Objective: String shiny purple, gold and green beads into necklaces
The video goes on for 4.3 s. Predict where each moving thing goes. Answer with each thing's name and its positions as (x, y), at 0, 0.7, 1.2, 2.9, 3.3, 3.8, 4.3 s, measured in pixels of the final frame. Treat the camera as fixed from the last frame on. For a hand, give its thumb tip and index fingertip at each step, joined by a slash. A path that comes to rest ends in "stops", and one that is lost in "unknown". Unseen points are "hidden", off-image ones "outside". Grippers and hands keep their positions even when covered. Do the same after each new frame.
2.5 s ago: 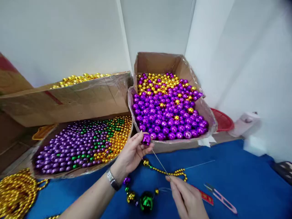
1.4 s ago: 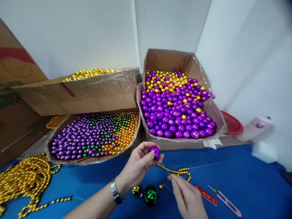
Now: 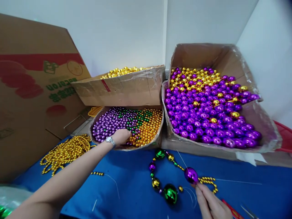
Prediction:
long beading needle: (186, 167) (175, 166) (176, 165) (207, 159) (196, 155) (194, 166) (191, 171)
large purple bead: (191, 176) (179, 173) (182, 174) (214, 172) (205, 171) (199, 172) (196, 176)
small green bead: hidden (165, 145) (167, 147) (208, 162) (198, 160) (191, 162) (188, 168)
large gold bead: hidden hidden hidden (222, 115) (189, 139) (189, 152) (183, 156)
left hand: (129, 138)/(129, 140) (165, 144)/(166, 141) (166, 144)/(167, 143) (226, 118)/(226, 114) (193, 144)/(192, 134) (192, 158)/(197, 146) (187, 160)/(183, 146)
right hand: (197, 195)/(193, 186) (189, 189)/(182, 186) (192, 191)/(184, 187) (223, 188)/(211, 181) (216, 189)/(206, 181) (213, 190)/(204, 180) (210, 190)/(201, 183)

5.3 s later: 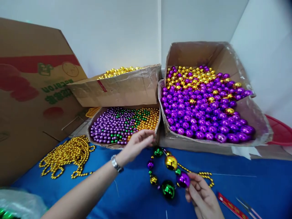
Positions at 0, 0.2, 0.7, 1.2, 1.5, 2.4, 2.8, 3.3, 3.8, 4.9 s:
long beading needle: (177, 172) (186, 172) (178, 170) (177, 164) (177, 165) (178, 165) (178, 165) (178, 165) (183, 175) outside
large purple bead: (183, 180) (190, 180) (184, 180) (184, 175) (184, 176) (185, 177) (186, 176) (185, 177) (186, 186) hidden
small green bead: (178, 173) (186, 173) (179, 171) (178, 166) (178, 166) (179, 167) (180, 167) (179, 168) (183, 181) hidden
large gold bead: (171, 163) (181, 163) (172, 162) (170, 157) (171, 157) (172, 158) (172, 157) (172, 160) (182, 175) (196, 192)
small purple bead: hidden hidden (145, 128) (162, 144) (162, 144) (164, 146) (164, 147) (164, 148) (180, 170) (203, 192)
partly strung bead necklace: (162, 169) (162, 169) (162, 169) (162, 169) (162, 169) (162, 169) (162, 169) (162, 169) (162, 169) (167, 166)
left hand: (152, 138)/(155, 133) (140, 130)/(139, 130) (146, 127)/(147, 128) (161, 142)/(162, 140) (161, 142)/(163, 140) (163, 144)/(163, 141) (163, 146)/(165, 142) (163, 146)/(163, 141) (181, 167)/(181, 168) (189, 199)/(192, 187)
right hand: (190, 184)/(187, 176) (195, 184)/(192, 175) (192, 185)/(188, 178) (194, 180)/(190, 174) (194, 181)/(191, 174) (196, 182)/(192, 175) (196, 181)/(193, 175) (197, 183)/(194, 177) (197, 190)/(192, 182) outside/(278, 186)

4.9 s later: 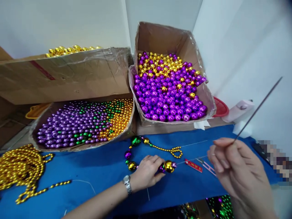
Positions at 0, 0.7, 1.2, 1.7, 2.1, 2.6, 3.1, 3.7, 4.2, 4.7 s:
long beading needle: (258, 109) (250, 117) (189, 123) (141, 151) (133, 163) (133, 163) (135, 163) (134, 158) (140, 161) (139, 170)
large gold bead: (169, 167) (140, 167) stops
small purple bead: (174, 165) (149, 165) stops
extra-large green bead: hidden hidden hidden hidden (111, 149) (113, 150) (120, 155) (111, 155) (114, 162) (124, 165)
partly strung bead necklace: (144, 153) (134, 155) (131, 156) stops
left hand: (164, 175)/(166, 164) (99, 177)/(102, 159) unknown
right hand: (228, 147)/(216, 145) (229, 138)/(222, 136) (184, 143)/(177, 141) (148, 170)/(141, 165) (148, 179)/(140, 174) (147, 177)/(140, 173) (146, 174)/(139, 173) (154, 170)/(146, 166) (163, 165)/(154, 162) (150, 174)/(143, 171)

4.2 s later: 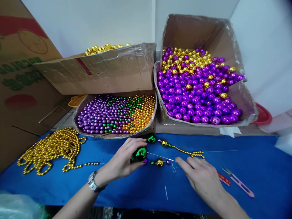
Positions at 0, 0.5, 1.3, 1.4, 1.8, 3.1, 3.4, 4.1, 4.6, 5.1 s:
long beading needle: (162, 157) (161, 165) (159, 152) (160, 151) (156, 152) (162, 146) (167, 152) (188, 155) outside outside
extra-large green bead: (140, 153) (149, 157) (166, 160) (166, 159) (162, 160) (168, 155) (171, 156) (186, 170) (178, 164) (173, 160)
small gold bead: hidden hidden hidden hidden hidden (153, 135) (163, 145) hidden hidden (179, 161)
left hand: (144, 163)/(149, 144) (154, 168)/(152, 147) (134, 120)/(131, 120) (136, 123)/(134, 122) (142, 125)/(141, 122) (152, 133)/(155, 132) (164, 147)/(164, 144) (187, 145)/(188, 142) (193, 173)/(192, 174) (179, 166)/(177, 156)
right hand: (187, 165)/(177, 161) (173, 172)/(164, 167) (178, 172)/(171, 168) (178, 171)/(171, 167) (173, 170)/(168, 170) (181, 167)/(174, 168) (184, 169)/(177, 163) (194, 166)/(186, 163) outside/(277, 160) (288, 164)/(281, 158)

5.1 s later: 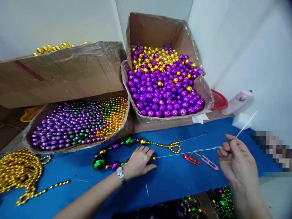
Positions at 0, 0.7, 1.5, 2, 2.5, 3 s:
long beading needle: (246, 125) (203, 123) (178, 128) (166, 133) (164, 135) (163, 140)
large purple bead: hidden hidden hidden (158, 113) (153, 117) (155, 127)
left hand: (155, 163)/(154, 154) (154, 100)/(155, 101) (159, 102)/(162, 96) (156, 110)/(156, 110) (152, 113)/(154, 113) (160, 128)/(157, 123)
right hand: (230, 140)/(226, 136) (200, 145)/(194, 141) (184, 147)/(176, 144) (177, 152)/(171, 148) (176, 153)/(170, 149) (174, 154)/(168, 149)

